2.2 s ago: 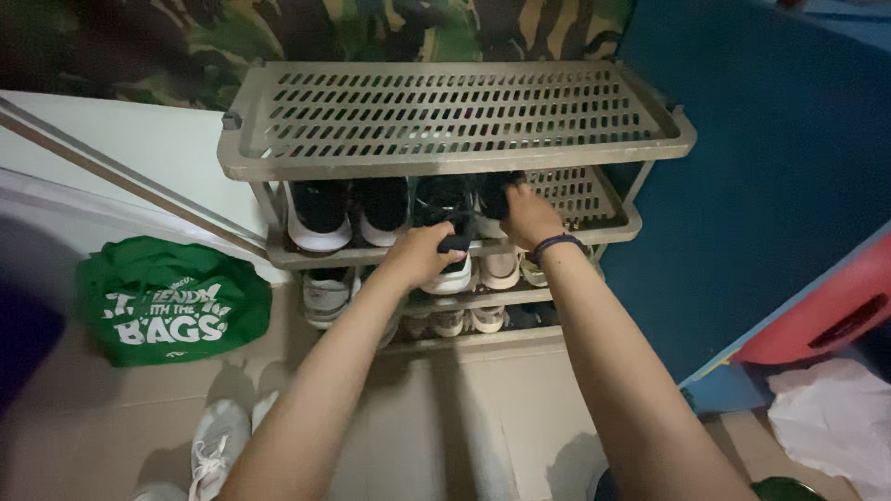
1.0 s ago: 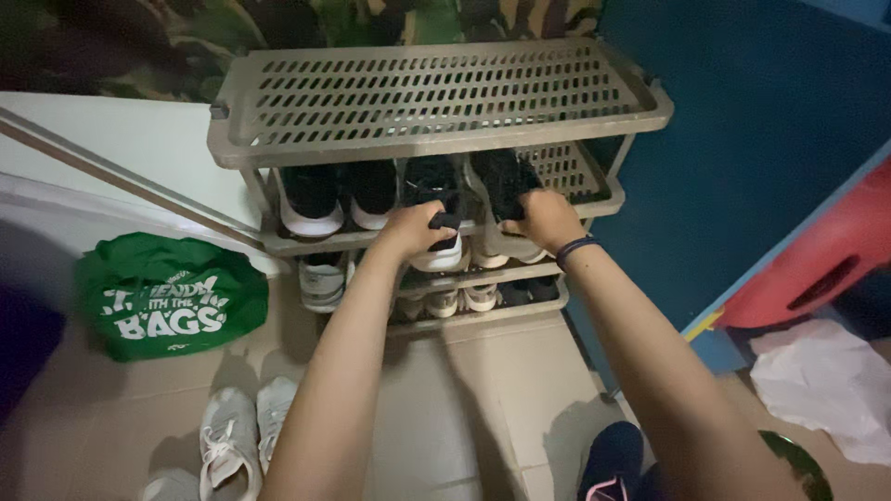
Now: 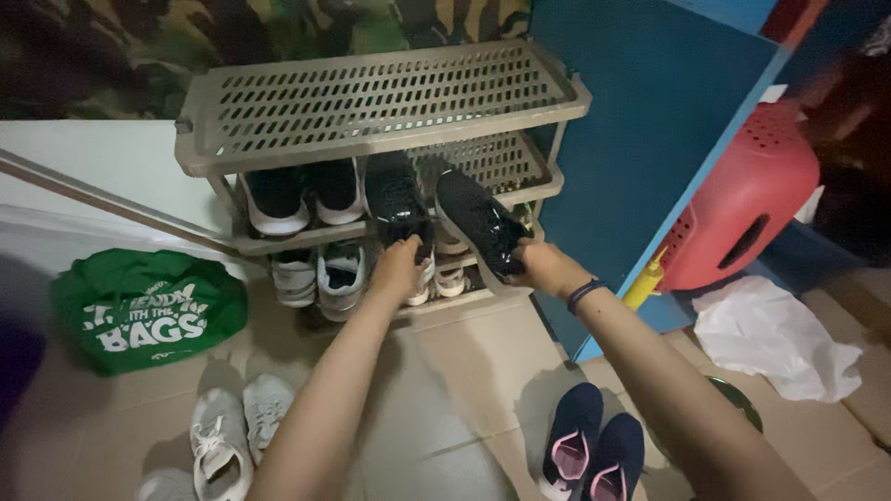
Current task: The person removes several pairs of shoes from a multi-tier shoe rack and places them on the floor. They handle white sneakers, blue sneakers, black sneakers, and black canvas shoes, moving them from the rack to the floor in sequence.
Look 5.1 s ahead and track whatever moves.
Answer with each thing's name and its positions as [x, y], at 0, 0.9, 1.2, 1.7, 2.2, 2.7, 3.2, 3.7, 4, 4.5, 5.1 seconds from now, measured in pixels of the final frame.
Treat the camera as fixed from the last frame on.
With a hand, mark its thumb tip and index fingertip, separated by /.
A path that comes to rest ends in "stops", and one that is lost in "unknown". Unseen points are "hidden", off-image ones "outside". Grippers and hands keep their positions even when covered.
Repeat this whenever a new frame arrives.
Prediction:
black lace-up sneaker: [398, 212] [517, 272] [577, 317] [705, 413] outside outside outside outside outside outside outside
black lace-up sneaker: [482, 227] [630, 317] [724, 393] outside outside outside outside outside outside outside outside
left hand: [427, 261]/[418, 243] [555, 298]/[539, 281] [608, 326]/[594, 296] [700, 402]/[682, 378] outside/[771, 480] outside outside outside outside outside outside
right hand: [509, 281]/[518, 264] [607, 333]/[624, 314] [658, 373]/[675, 358] [762, 453]/[772, 438] outside outside outside outside outside outside outside

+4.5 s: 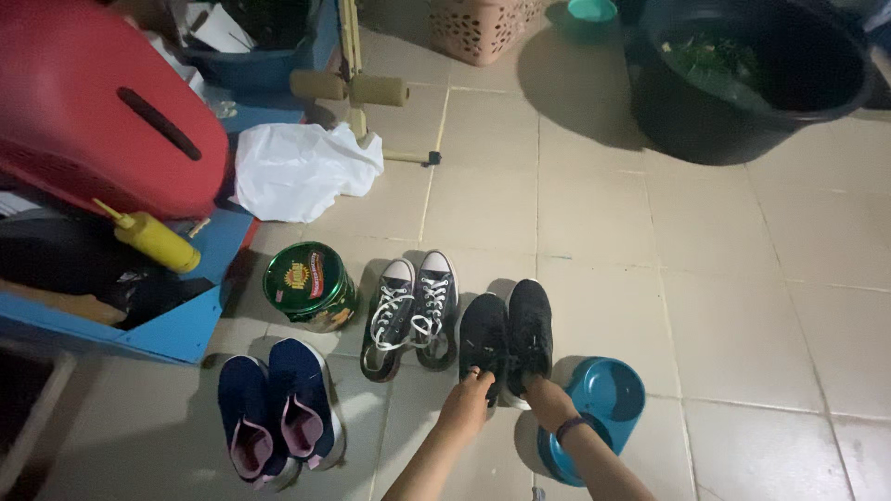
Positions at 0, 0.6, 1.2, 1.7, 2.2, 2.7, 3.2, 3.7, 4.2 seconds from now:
black lace-up sneaker: [483, 344] [487, 336] [484, 318] [468, 340] [468, 340] [468, 340] [468, 340] [468, 340] hidden
black lace-up sneaker: [529, 337] [532, 324] [527, 330] [518, 341] [506, 374] [506, 374] [506, 374] hidden hidden
left hand: [483, 396]/[486, 378] [495, 405]/[490, 385] [489, 383]/[485, 358] [436, 378]/[434, 371] [335, 404]/[333, 399] [259, 416]/[250, 413] [127, 460]/[114, 453] outside outside
right hand: [536, 398]/[529, 388] [528, 387]/[534, 381] [533, 395]/[541, 389] [529, 386]/[534, 375] [488, 371]/[497, 361] [331, 346]/[316, 318] [214, 360]/[203, 342] [26, 456]/[2, 436] outside

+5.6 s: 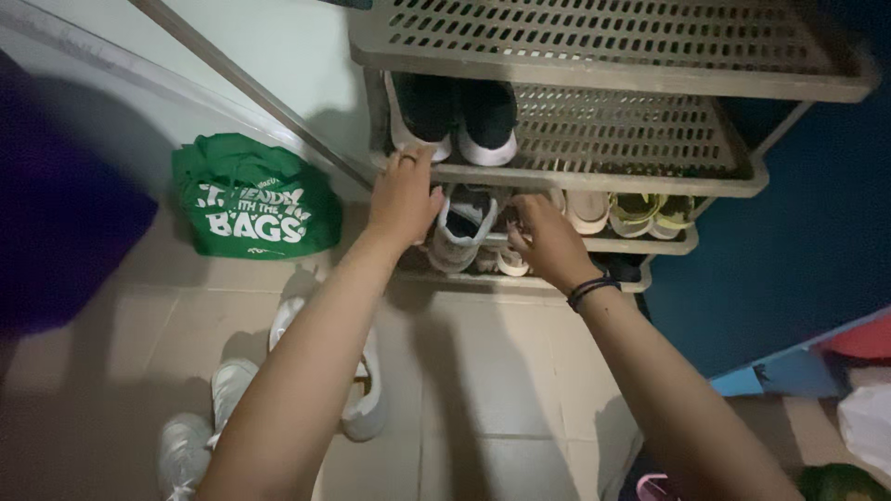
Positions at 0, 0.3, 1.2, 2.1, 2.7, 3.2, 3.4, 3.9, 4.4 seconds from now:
black sneaker with thick white sole: [420, 111] [420, 111] [422, 107] [418, 114] [414, 117] [404, 152] [397, 174] [354, 227] [241, 292]
black sneaker with thick white sole: [487, 121] [487, 121] [477, 113] [489, 118] [486, 125] [488, 154] [487, 172] [471, 210] [400, 246]
left hand: [439, 192]/[430, 146] [434, 157]/[422, 105] [431, 125]/[420, 83] [429, 130]/[414, 110] [430, 140]/[413, 107] [416, 195]/[404, 162] [415, 212]/[397, 188] [391, 250]/[357, 207] [280, 295]/[239, 258]
right hand: [510, 232]/[515, 203] [499, 202]/[506, 165] [492, 120]/[495, 98] [490, 135]/[511, 99] [490, 155]/[507, 125] [493, 195]/[506, 164] [494, 214]/[508, 180] [482, 251]/[493, 203] [410, 288]/[421, 235]

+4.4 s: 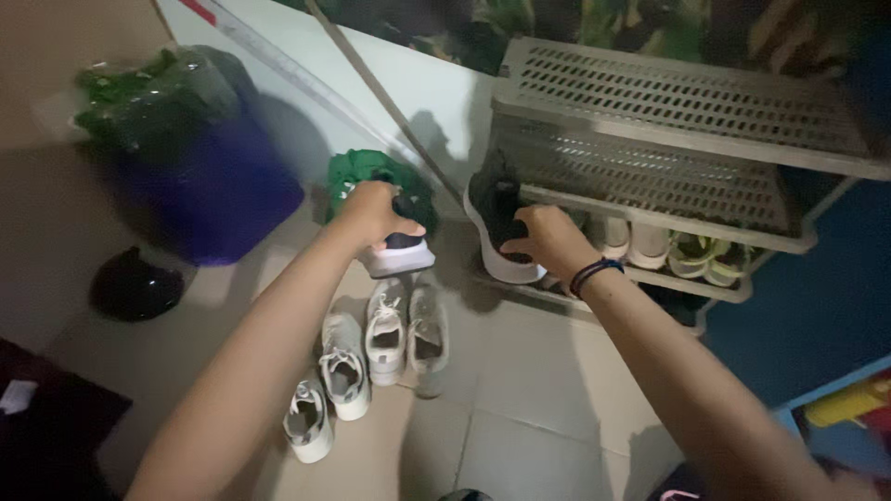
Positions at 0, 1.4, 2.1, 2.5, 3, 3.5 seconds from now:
black sneaker with thick white sole: [393, 230] [202, 387] [200, 472] outside outside outside
black sneaker with thick white sole: [501, 223] [320, 319] [292, 354] [275, 375] [284, 400] [303, 442]
left hand: [419, 235]/[394, 209] [203, 400]/[181, 370] [219, 499]/[201, 473] outside outside outside
right hand: [505, 249]/[518, 216] [330, 333]/[338, 318] [312, 372]/[314, 353] [305, 400]/[309, 384] [312, 437]/[311, 420] [336, 476]/[335, 474]

